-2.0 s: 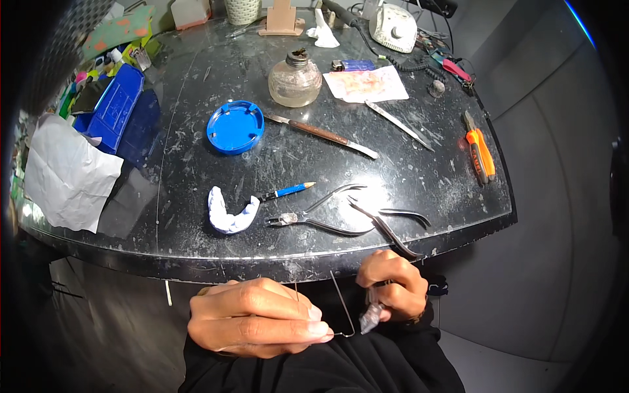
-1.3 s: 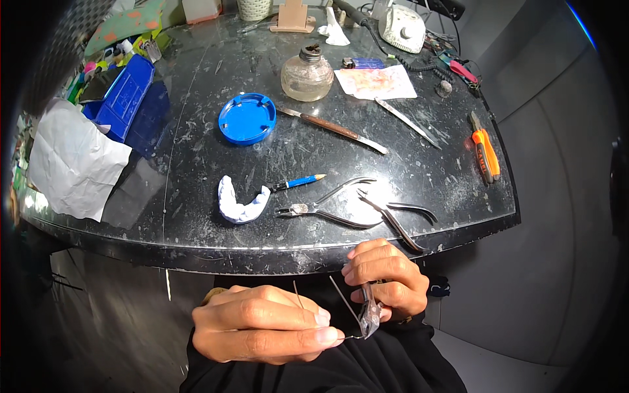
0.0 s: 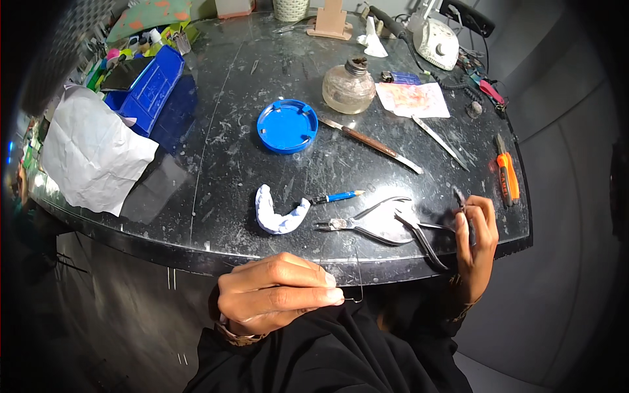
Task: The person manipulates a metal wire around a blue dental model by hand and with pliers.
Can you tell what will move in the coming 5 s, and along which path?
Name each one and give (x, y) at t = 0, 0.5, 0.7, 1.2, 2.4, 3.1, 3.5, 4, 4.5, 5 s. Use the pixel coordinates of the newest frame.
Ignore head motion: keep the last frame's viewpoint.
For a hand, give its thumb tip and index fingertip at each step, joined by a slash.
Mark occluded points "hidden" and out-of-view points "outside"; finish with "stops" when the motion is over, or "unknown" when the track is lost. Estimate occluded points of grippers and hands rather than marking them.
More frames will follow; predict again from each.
bent metal wire: (350, 300) (364, 318) (369, 299) (323, 319) (304, 270) (300, 282) (320, 307) (328, 316) (339, 332) (339, 329)
blue dental model: (279, 222) (279, 222) (279, 222) (291, 267) (316, 268) (312, 275) (327, 306) (334, 312) (339, 316) (341, 315)
small steel pliers: (463, 210) (457, 199) stops
left hand: (335, 301)/(337, 293) (342, 320)/(355, 310) (311, 263)/(264, 200) (320, 287)/(277, 209) (295, 284)/(312, 240) (295, 295)/(312, 242) (322, 326)/(336, 263) (323, 328)/(341, 271) (325, 330)/(351, 283) (326, 325)/(357, 286)
right hand: (462, 219)/(464, 218) (375, 311)/(373, 298) (378, 290)/(374, 283) (336, 302)/(333, 295) (326, 281)/(333, 274) (322, 296)/(333, 285) (323, 340)/(391, 289) (323, 334)/(393, 302) (326, 326)/(398, 316) (316, 327)/(410, 318)

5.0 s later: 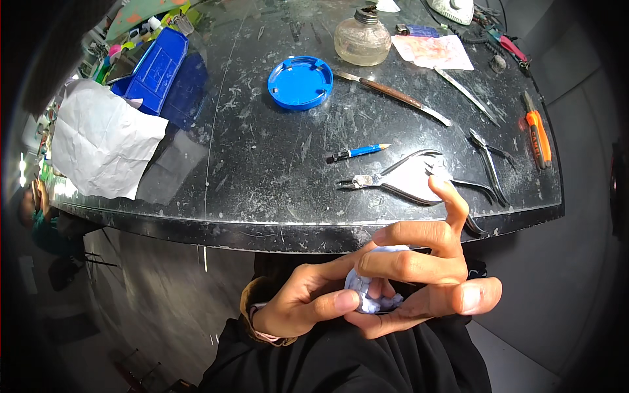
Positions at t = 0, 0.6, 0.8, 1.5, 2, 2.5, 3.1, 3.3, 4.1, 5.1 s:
bent metal wire: (362, 303) (358, 328) (356, 324) (354, 281) (350, 292) (354, 278) (352, 283) (351, 281) (353, 277) (359, 274)
blue dental model: (364, 286) (353, 317) (352, 314) (356, 267) (362, 274) (361, 271) (358, 276) (357, 276) (355, 269) (358, 271)
left hand: (348, 298)/(383, 253) (339, 297)/(382, 254) (347, 292)/(369, 233) (360, 288)/(345, 258) (362, 297)/(360, 266) (353, 292)/(341, 264) (357, 298)/(346, 269) (358, 296)/(343, 260) (354, 295)/(338, 261) (355, 295)/(345, 265)
right hand: (336, 300)/(444, 289) (364, 309)/(468, 252) (369, 301)/(460, 248) (371, 272)/(385, 247) (367, 295)/(381, 265) (360, 293)/(384, 246) (361, 281)/(421, 219) (368, 278)/(451, 219) (371, 267)/(414, 208) (363, 277)/(369, 253)

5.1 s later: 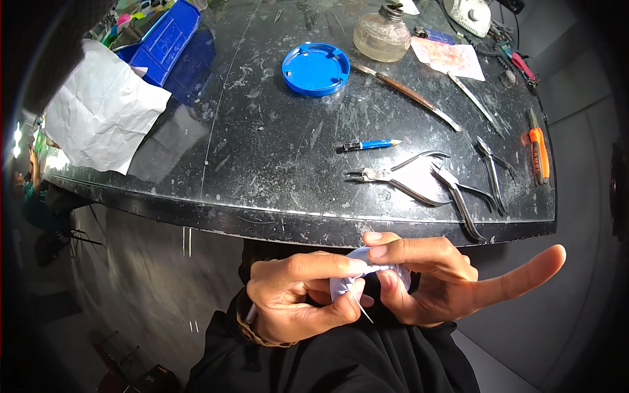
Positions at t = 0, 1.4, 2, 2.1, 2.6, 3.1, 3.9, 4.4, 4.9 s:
bent metal wire: (368, 269) (350, 289) (350, 287) (349, 288) (353, 288) (354, 287) (338, 233) (340, 248) (354, 263)
blue dental model: (367, 266) (357, 285) (356, 283) (356, 284) (359, 284) (361, 284) (304, 192) (263, 152) (263, 152)
left hand: (360, 291)/(353, 258) (338, 304)/(324, 281) (338, 303)/(326, 279) (340, 303)/(326, 279) (349, 303)/(327, 278) (349, 306)/(328, 281) (296, 210)/(283, 176) (287, 211)/(281, 185) (345, 271)/(339, 256)
right hand: (371, 272)/(382, 248) (350, 299)/(393, 252) (352, 300)/(392, 250) (354, 302)/(392, 253) (352, 301)/(395, 248) (353, 301)/(408, 236) (369, 279)/(361, 260) (366, 279)/(359, 272) (354, 254)/(368, 234)

